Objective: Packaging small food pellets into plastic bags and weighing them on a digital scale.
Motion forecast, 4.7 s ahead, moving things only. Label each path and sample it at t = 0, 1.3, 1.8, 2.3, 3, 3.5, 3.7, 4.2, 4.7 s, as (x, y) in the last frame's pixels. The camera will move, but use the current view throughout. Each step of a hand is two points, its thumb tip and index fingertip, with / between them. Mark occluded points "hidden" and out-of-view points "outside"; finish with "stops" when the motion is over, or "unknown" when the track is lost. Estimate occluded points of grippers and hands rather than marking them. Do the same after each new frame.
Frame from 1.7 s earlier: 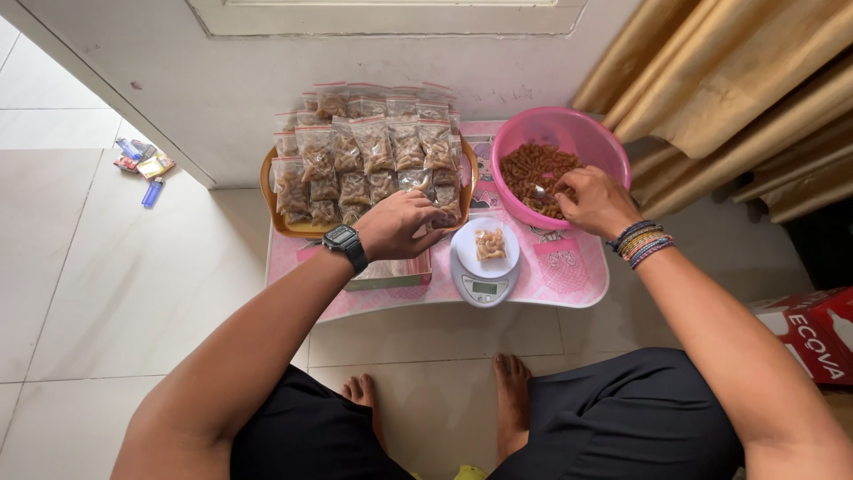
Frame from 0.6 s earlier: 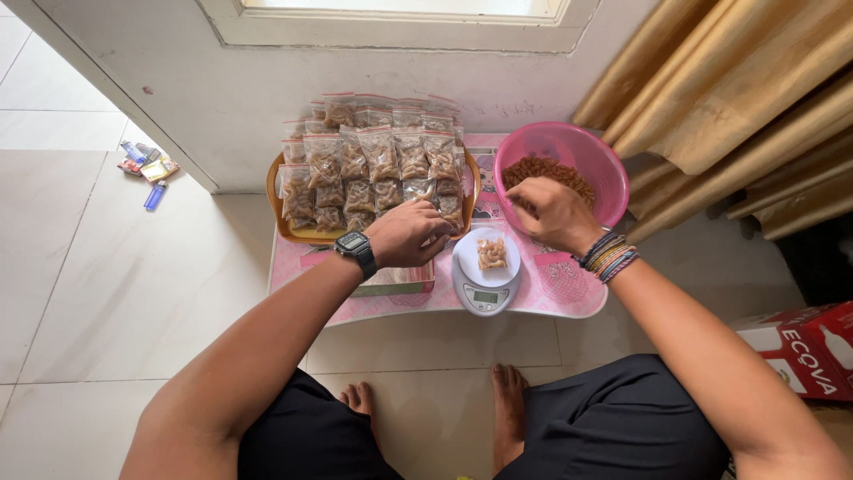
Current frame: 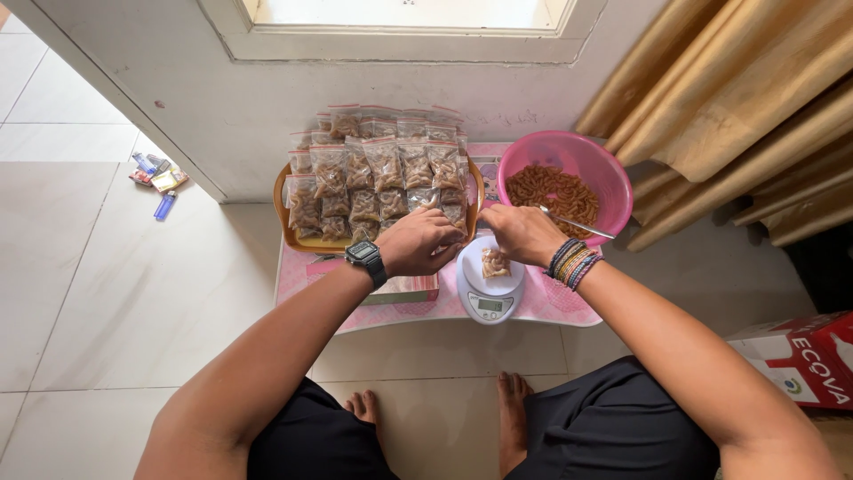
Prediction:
small filled zip bag of pellets: (496, 261) (473, 227) (472, 229) (473, 229) (472, 240) (473, 224) (438, 170) (346, 126) (347, 134)
left hand: (458, 249)/(452, 245) (487, 232)/(486, 225) (486, 233)/(483, 232) (490, 234)/(488, 237) (490, 242)/(489, 242) (479, 233)/(482, 227) (440, 177)/(438, 173) (348, 129)/(324, 118) (346, 132)/(336, 111)
right hand: (498, 230)/(487, 224) (500, 220)/(501, 219) (494, 224)/(497, 220) (488, 223)/(490, 225) (474, 231)/(477, 233) (477, 211)/(475, 182) (504, 186)/(510, 152) (518, 183)/(523, 150) (520, 185)/(523, 154)

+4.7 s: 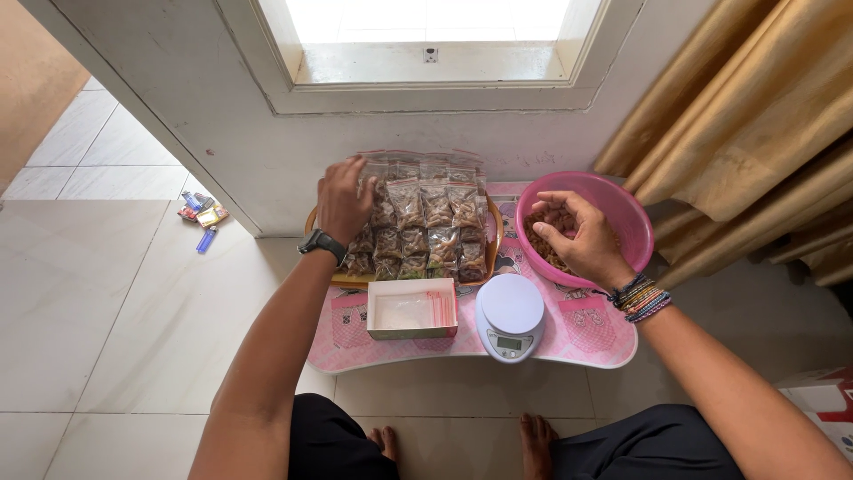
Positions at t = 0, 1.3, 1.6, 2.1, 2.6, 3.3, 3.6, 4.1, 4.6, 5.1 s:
small clear zip bag: hidden hidden (431, 301) (488, 281) (505, 262) (507, 259) (503, 247) (512, 262) (510, 256) (512, 246)
left hand: (371, 176)/(363, 157) (429, 316)/(424, 300) (429, 309)/(427, 299) (480, 284)/(476, 275) (505, 271)/(492, 261) (505, 253)/(506, 254) (507, 252)/(507, 255) (511, 258)/(508, 261) (510, 254)/(511, 251) (509, 251)/(511, 249)
right hand: (536, 227)/(538, 197) (597, 235)/(599, 213) (596, 232)/(596, 209) (498, 290)/(496, 278) (516, 265)/(518, 264) (510, 267)/(516, 258) (516, 266)/(516, 254) (523, 262)/(519, 257) (516, 262)/(517, 258) (519, 259)/(523, 255)

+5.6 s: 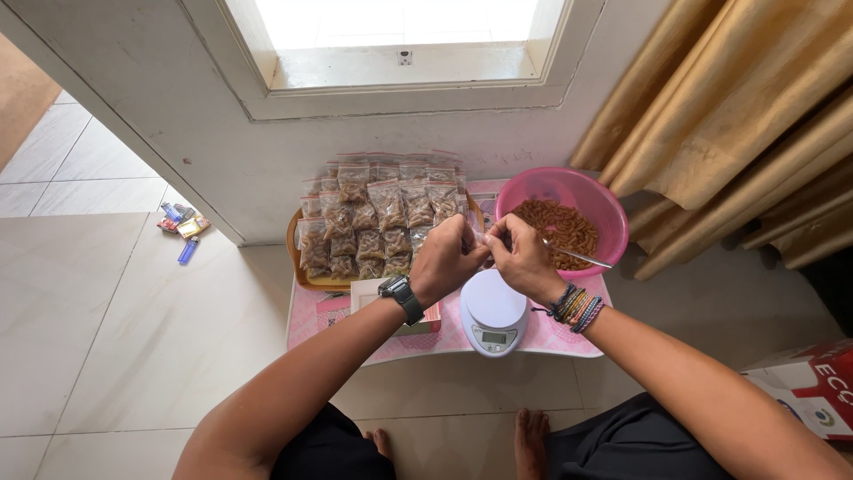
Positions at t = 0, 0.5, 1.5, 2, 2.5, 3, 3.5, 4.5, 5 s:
metal spoon: (574, 255) (574, 255) (563, 251) (569, 248) (559, 241) (557, 236) (524, 241) (559, 253) (544, 231)
small clear zip bag: (478, 233) (480, 242) (465, 246) (462, 246) (466, 249) (463, 250) (476, 252) (480, 247) (470, 250)
left hand: (488, 244)/(468, 245) (496, 267)/(485, 209) (482, 257)/(478, 221) (477, 258)/(473, 223) (479, 260)/(475, 225) (478, 260)/(472, 228) (486, 267)/(480, 233) (500, 255)/(485, 227) (488, 262)/(475, 230)
right hand: (488, 236)/(490, 243) (501, 241)/(493, 232) (573, 264)/(576, 266) (587, 251)/(592, 251) (573, 241)/(569, 245) (582, 234)/(585, 237) (540, 238)/(543, 238) (577, 253)/(577, 253) (575, 233)/(576, 230)

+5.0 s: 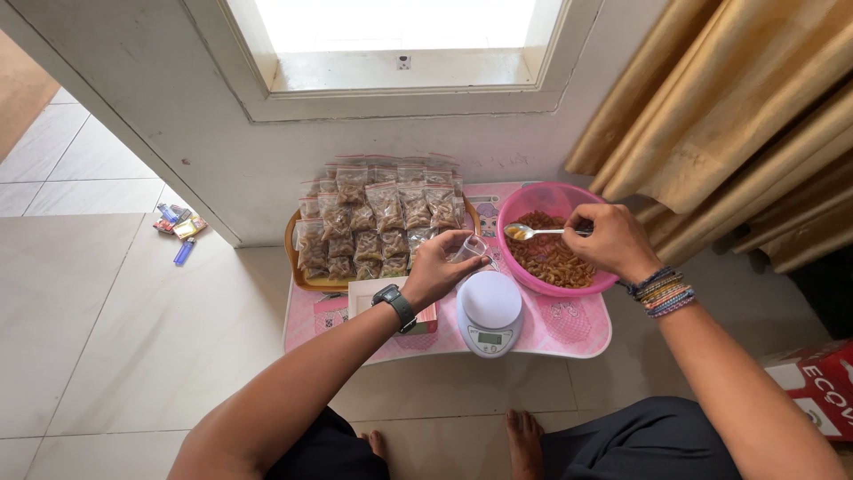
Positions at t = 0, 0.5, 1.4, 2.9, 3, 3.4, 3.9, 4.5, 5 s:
metal spoon: (541, 232) (537, 217) (547, 254) (541, 262) (543, 259) (548, 246) (512, 237) (576, 245) (545, 253)
right hand: (571, 236)/(571, 232) (563, 222)/(562, 220) (572, 252)/(574, 253) (561, 259)/(560, 260) (564, 255)/(563, 257) (575, 245)/(575, 246) (538, 244)/(538, 240) (597, 252)/(603, 247) (568, 253)/(569, 254)

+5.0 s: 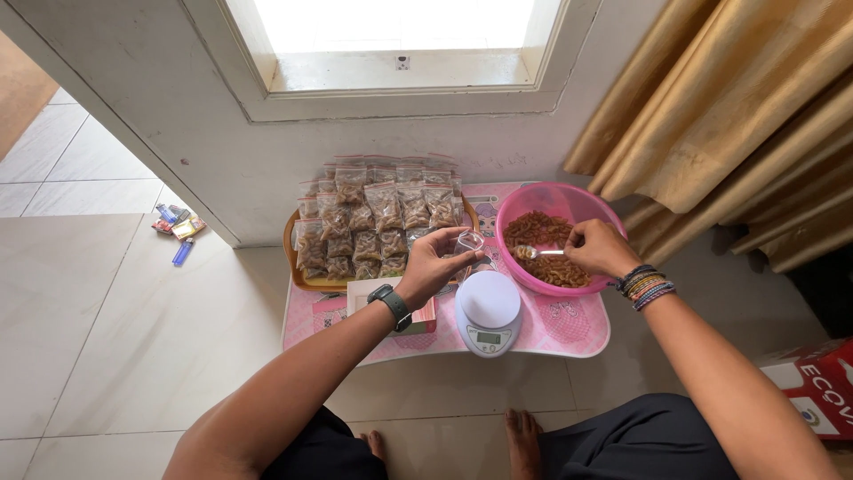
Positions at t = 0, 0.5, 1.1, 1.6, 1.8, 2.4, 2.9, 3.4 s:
metal spoon: (546, 252) (539, 228) (574, 223) (538, 249) (540, 248) (515, 233) (583, 231) (540, 245)
right hand: (569, 252)/(570, 253) (566, 236)/(566, 231) (598, 229)/(597, 227) (560, 251)/(560, 253) (567, 248)/(567, 250) (544, 238)/(540, 232) (608, 240)/(610, 235) (565, 248)/(564, 250)

